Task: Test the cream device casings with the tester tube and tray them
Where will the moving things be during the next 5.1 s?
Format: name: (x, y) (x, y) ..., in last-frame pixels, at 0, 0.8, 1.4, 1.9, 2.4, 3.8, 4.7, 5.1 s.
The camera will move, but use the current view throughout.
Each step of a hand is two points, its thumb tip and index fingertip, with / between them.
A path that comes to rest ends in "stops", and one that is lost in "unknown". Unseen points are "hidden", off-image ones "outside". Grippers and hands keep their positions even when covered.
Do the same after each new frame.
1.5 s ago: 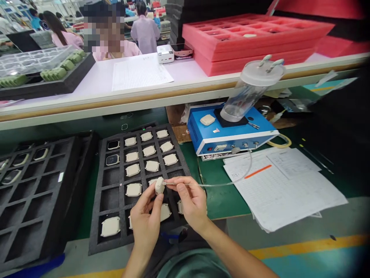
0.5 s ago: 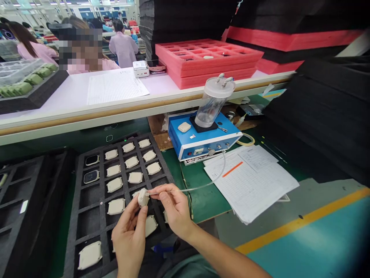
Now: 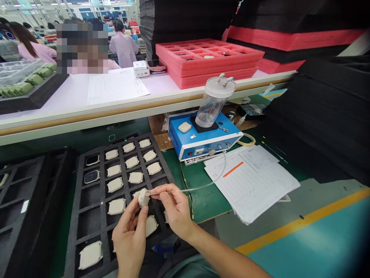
cream watch casing: (143, 198) (97, 233) (91, 228) stops
cream watch casing: (91, 177) (91, 177) (94, 184) (134, 203) (141, 203) (146, 203) (145, 202) (143, 200)
clear tester tube: (210, 184) (208, 199) (208, 199) (207, 194) (207, 195) (207, 193) (211, 190) (212, 188)
left hand: (146, 206)/(140, 196) (82, 239)/(97, 223) (93, 186)/(98, 183) (133, 207)/(132, 196) (143, 207)/(138, 202) (149, 206)/(142, 201) stops
right hand: (162, 191)/(155, 193) (171, 196)/(164, 196) (161, 197)/(159, 194) (161, 198)/(158, 197) (163, 201)/(159, 199) (163, 199)/(158, 198) (161, 197)/(156, 197) (161, 195)/(155, 195)

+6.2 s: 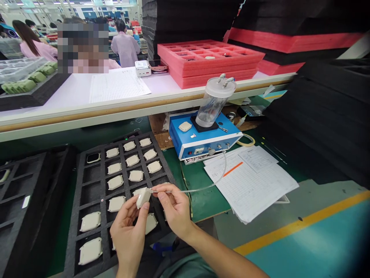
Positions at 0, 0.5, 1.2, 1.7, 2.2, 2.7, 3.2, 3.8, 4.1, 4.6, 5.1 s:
cream watch casing: (143, 198) (145, 198) (145, 199) (144, 198) (122, 193) (95, 192) stops
cream watch casing: (93, 158) (93, 158) (93, 158) (93, 158) (93, 158) (93, 158) (95, 162) (147, 197) (150, 196) stops
clear tester tube: (212, 185) (210, 189) (209, 189) (211, 186) (213, 193) (208, 195) (208, 195) (209, 194) (207, 192) stops
left hand: (148, 202)/(139, 197) (147, 204)/(142, 198) (148, 205)/(142, 198) (148, 203)/(140, 197) (116, 198)/(116, 190) (76, 187)/(85, 177) (103, 159)/(99, 159) (148, 200)/(146, 191) (149, 202)/(148, 192) stops

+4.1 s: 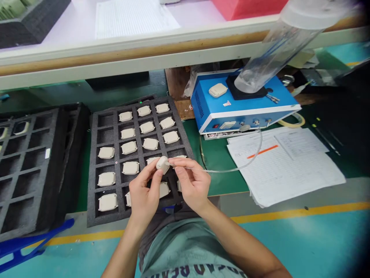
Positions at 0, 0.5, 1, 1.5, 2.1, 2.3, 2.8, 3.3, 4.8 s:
clear tester tube: (237, 169) (236, 168) (237, 168) (238, 167) (237, 168) (238, 167) (240, 165) (242, 163) (243, 165)

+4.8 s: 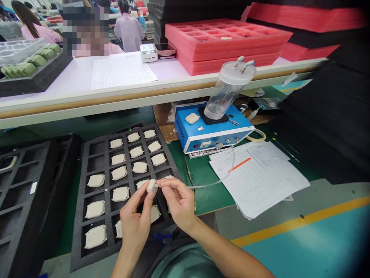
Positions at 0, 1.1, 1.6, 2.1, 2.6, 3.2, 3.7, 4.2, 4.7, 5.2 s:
cream watch casing: (152, 187) (152, 187) (151, 186) (152, 186) (151, 185) (107, 170) (99, 165) stops
cream watch casing: (7, 163) (7, 163) (7, 163) (7, 163) (7, 163) (7, 163) (1, 178) (138, 177) (145, 190) (151, 190)
clear tester tube: (219, 182) (219, 182) (219, 181) (219, 182) (218, 181) (205, 204) (203, 199) (214, 193) (214, 189) (214, 187)
left hand: (151, 193)/(149, 182) (151, 193)/(149, 182) (152, 193)/(149, 183) (151, 193)/(149, 182) (152, 193)/(150, 182) (107, 171)/(104, 168) outside (118, 194)/(117, 176) (150, 191)/(141, 182) (152, 192)/(145, 185)
right hand: (165, 187)/(160, 186) (165, 187)/(160, 186) (165, 186)/(159, 186) (165, 186)/(159, 185) (164, 186)/(158, 185) (162, 199)/(163, 195) (159, 199)/(162, 195) (164, 191)/(161, 190) (168, 189)/(163, 189) (168, 188)/(163, 187)

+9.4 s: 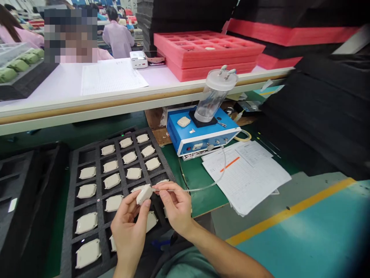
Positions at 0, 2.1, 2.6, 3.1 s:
cream watch casing: (87, 222) (4, 277) outside (150, 277)
cream watch casing: (87, 191) outside hidden (163, 193)
cream watch casing: (87, 172) outside hidden (176, 135)
cream watch casing: (144, 195) outside hidden hidden
black foam tray of cream casings: (123, 195) (55, 243) outside outside
left hand: (148, 198)/(141, 191) outside unknown
right hand: (162, 191)/(156, 190) (124, 183)/(115, 190) (84, 205)/(85, 218) unknown

